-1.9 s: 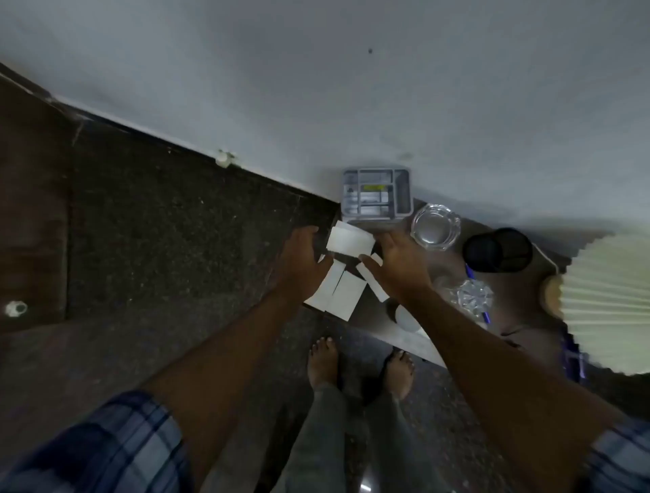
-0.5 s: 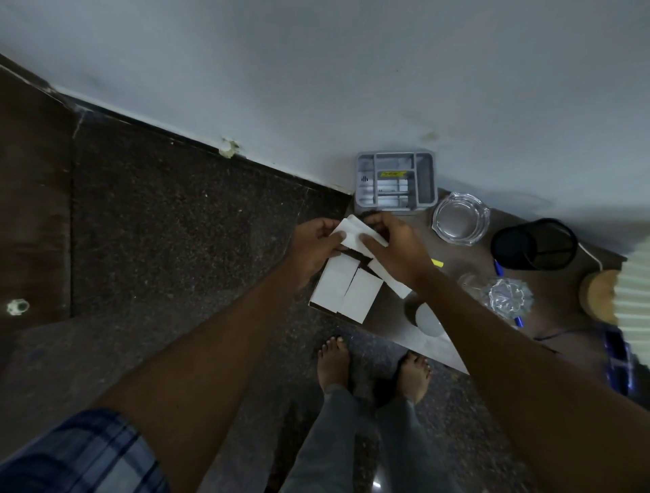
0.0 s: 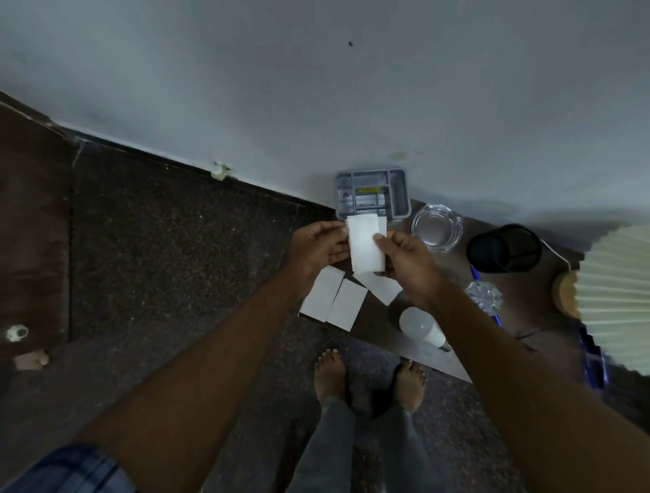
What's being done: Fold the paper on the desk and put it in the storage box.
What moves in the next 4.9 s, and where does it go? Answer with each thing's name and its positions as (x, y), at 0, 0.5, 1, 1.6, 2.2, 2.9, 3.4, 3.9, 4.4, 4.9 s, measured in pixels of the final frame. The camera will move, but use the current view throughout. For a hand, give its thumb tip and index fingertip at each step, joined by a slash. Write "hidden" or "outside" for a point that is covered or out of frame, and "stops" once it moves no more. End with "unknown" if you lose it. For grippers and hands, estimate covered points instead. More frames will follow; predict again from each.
white folded paper: (367, 243) (376, 248) (385, 222) (377, 168) (372, 169) (370, 175) stops
white folded paper: (380, 287) (380, 287) (380, 287) (380, 287) (380, 287) (380, 287) (380, 287) (380, 287) (367, 272) (349, 253)
left hand: (345, 233)/(346, 227) (358, 235)/(360, 233) (374, 219)/(369, 208) (362, 176)/(363, 161) (357, 175)/(361, 164) (356, 174)/(359, 161) (339, 203)/(338, 194) (344, 250)/(343, 242) (344, 258)/(343, 251) (329, 249)/(326, 240)
right hand: (376, 236)/(369, 240) (376, 238)/(370, 233) (384, 207)/(382, 202) (394, 171)/(388, 164) (385, 168)/(382, 167) (385, 176)/(380, 161) (378, 192)/(381, 184) (375, 250)/(378, 249) (375, 275)/(377, 261) (358, 257)/(357, 243)

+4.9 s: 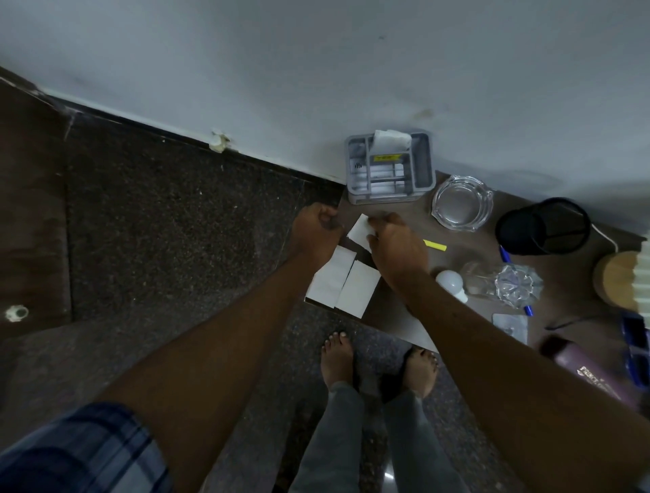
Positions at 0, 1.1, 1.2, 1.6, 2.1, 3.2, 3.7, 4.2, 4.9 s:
white folded paper: (362, 232) (352, 224) (354, 224) (379, 215) (404, 186) (390, 156) (388, 162) stops
left hand: (339, 227)/(335, 217) (327, 228)/(328, 224) (331, 230)/(330, 226) (356, 232)/(354, 227) (392, 192)/(385, 181) (378, 152)/(373, 142) (373, 157)/(374, 146) (352, 167)/(354, 157) (319, 259)/(317, 253)
right hand: (372, 237)/(370, 221) (369, 227)/(381, 223) (368, 229)/(383, 223) (391, 226)/(391, 223) (416, 186)/(422, 187) (399, 160)/(398, 156) (404, 160)/(395, 149) (407, 165)/(408, 156) (346, 258)/(353, 250)

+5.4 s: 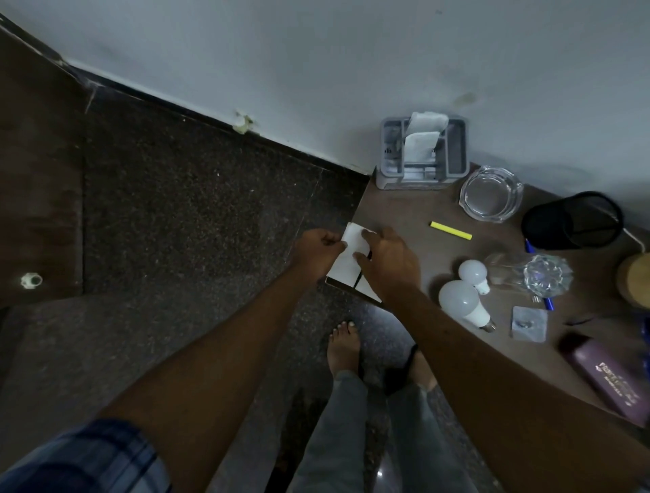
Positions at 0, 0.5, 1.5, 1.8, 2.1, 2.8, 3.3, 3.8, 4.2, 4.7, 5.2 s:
white folded paper: (349, 254) (351, 241) (414, 119) (411, 113) (410, 119) (387, 151) stops
white folded paper: (368, 288) (368, 288) (368, 288) (368, 288) (368, 288) (368, 288) (368, 288) (376, 273) (369, 262) (355, 243) (358, 235)
left hand: (344, 243)/(337, 239) (343, 234)/(343, 234) (395, 127)/(401, 112) (387, 130)/(395, 107) (391, 136)/(397, 116) (365, 170)/(371, 150) (363, 206)/(364, 193) (345, 254)/(348, 245) (345, 247)/(344, 236) (352, 235)/(347, 229) (351, 226)/(352, 225)
right hand: (357, 252)/(365, 229) (353, 240)/(370, 213) (419, 119)/(416, 117) (421, 140)/(415, 111) (419, 150)/(413, 122) (396, 178)/(391, 157) (395, 209)/(398, 192) (382, 270)/(388, 251) (374, 261)/(382, 241) (355, 241)/(362, 223) (363, 233)/(377, 209)

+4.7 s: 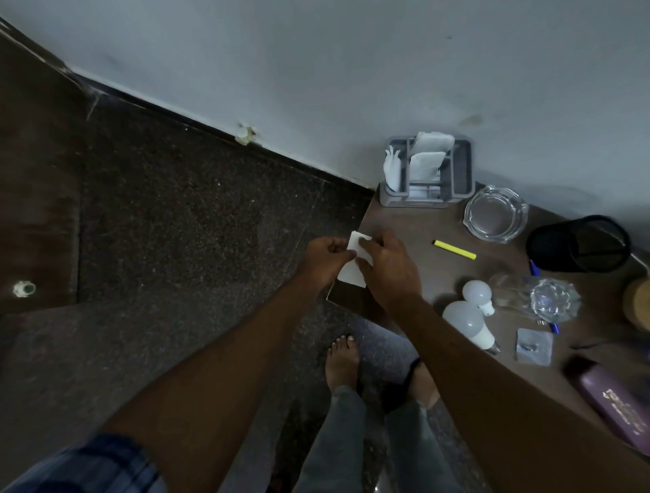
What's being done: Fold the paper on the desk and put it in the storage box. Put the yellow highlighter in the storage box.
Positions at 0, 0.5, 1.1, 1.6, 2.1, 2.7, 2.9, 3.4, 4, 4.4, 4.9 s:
white folded paper: (356, 259) (361, 252) (457, 212) (521, 133) (486, 153) (466, 160) stops
yellow highlighter: (455, 249) (455, 249) (455, 249) (455, 249) (455, 249) (455, 249) (455, 249) (455, 249) (450, 248) (448, 247) (444, 237)
left hand: (355, 252)/(349, 245) (354, 243)/(355, 242) (444, 201)/(448, 190) (489, 155)/(502, 136) (461, 164)/(476, 145) (450, 185)/(465, 164) (453, 183)/(468, 164) (450, 229)/(457, 214) (432, 249)/(439, 237) (435, 246)/(439, 239) (419, 242)/(426, 236)
right hand: (358, 259)/(365, 240) (366, 251)/(381, 227) (466, 206)/(464, 209) (511, 156)/(512, 145) (485, 179)/(481, 154) (474, 190)/(478, 163) (480, 191)/(488, 164) (484, 238)/(477, 223) (468, 259)/(463, 251) (468, 259)/(466, 250) (470, 239)/(467, 227)

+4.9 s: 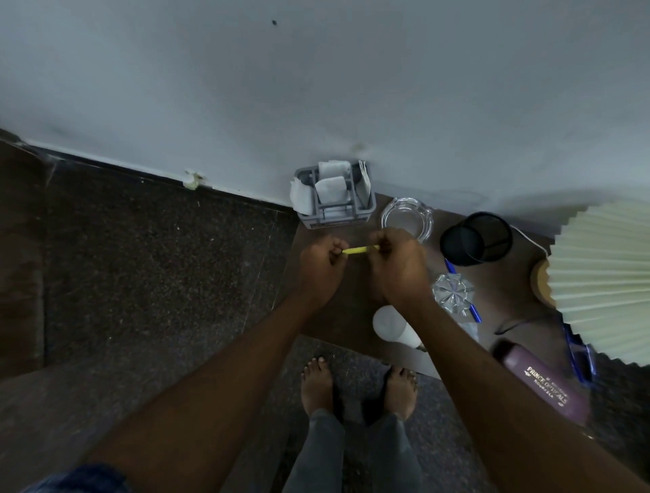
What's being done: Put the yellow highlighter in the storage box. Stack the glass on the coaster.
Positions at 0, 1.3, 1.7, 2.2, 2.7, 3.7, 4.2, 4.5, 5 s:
yellow highlighter: (360, 249) (341, 204) (341, 213) stops
clear drinking glass: (451, 293) (451, 293) (451, 293) (451, 293) (451, 293) (451, 293) (451, 293) (450, 296) (464, 303)
left hand: (340, 257)/(344, 251) (317, 243)/(317, 231) (314, 242)/(309, 228) (324, 237)/(293, 211) (322, 240)/(307, 216) (403, 261)/(407, 260) (447, 269)/(451, 275) (448, 272)/(454, 281) (455, 277)/(475, 287)
right hand: (377, 248)/(373, 238) (342, 205)/(344, 203) (356, 207)/(370, 189) (340, 227)/(365, 194) (338, 239)/(369, 211) (416, 252)/(454, 227) (479, 272)/(491, 265) (467, 273)/(453, 280) (475, 275)/(463, 289)

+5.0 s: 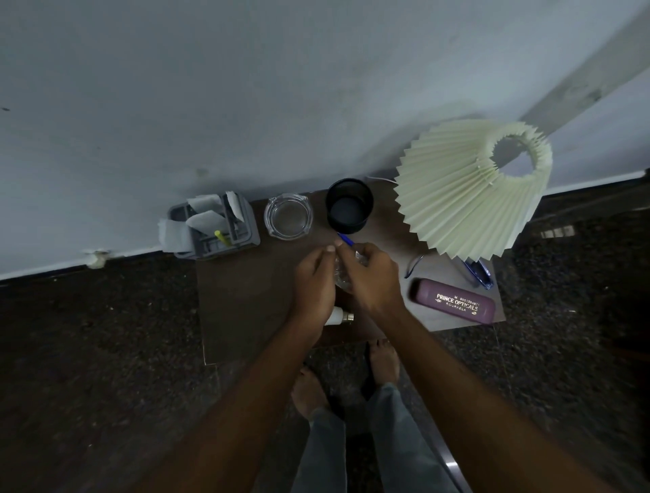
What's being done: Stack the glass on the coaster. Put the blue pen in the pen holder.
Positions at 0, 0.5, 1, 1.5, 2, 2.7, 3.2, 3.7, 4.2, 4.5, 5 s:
clear drinking glass: (343, 270) (325, 252) (295, 223) (279, 205) stops
blue pen: (351, 246) (351, 246) (351, 246) (351, 246) (351, 246) (351, 246) (351, 246) (351, 246) (351, 246) (368, 249) (363, 245)
left hand: (330, 250)/(346, 252) (310, 241)/(324, 242) (299, 241)/(285, 205) (286, 226)/(268, 188) (283, 222)/(267, 190) (285, 223)/(261, 186) (281, 252)/(265, 227) (350, 267)/(348, 258) (357, 263)/(359, 255) (361, 260)/(353, 255) (356, 256)/(349, 260)
right hand: (340, 242)/(341, 257) (333, 258)/(334, 230) (296, 247)/(302, 203) (272, 229)/(280, 187) (278, 226)/(287, 189) (281, 224)/(289, 187) (300, 240)/(308, 198) (365, 263)/(368, 240) (387, 264)/(378, 258) (377, 261)/(371, 258) (375, 257)/(368, 255)

